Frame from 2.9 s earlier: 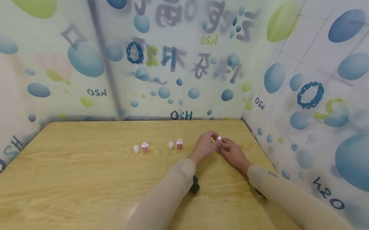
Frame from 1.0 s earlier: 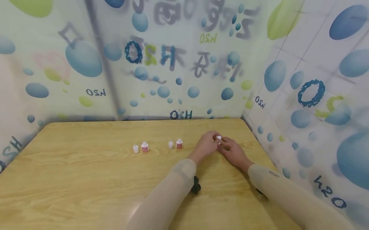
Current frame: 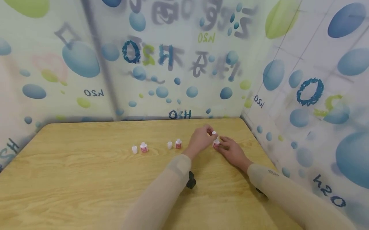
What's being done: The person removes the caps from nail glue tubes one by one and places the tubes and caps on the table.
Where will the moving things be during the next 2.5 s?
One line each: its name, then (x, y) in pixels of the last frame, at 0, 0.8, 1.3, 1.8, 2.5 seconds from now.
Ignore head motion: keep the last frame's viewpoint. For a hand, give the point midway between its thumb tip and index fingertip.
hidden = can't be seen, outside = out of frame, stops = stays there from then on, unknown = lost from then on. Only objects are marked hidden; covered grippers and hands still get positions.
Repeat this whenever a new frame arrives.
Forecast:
small white glue cap: (214, 134) (211, 143) (209, 144) stops
left hand: (212, 135) (209, 143) (207, 144) (204, 145) (204, 146)

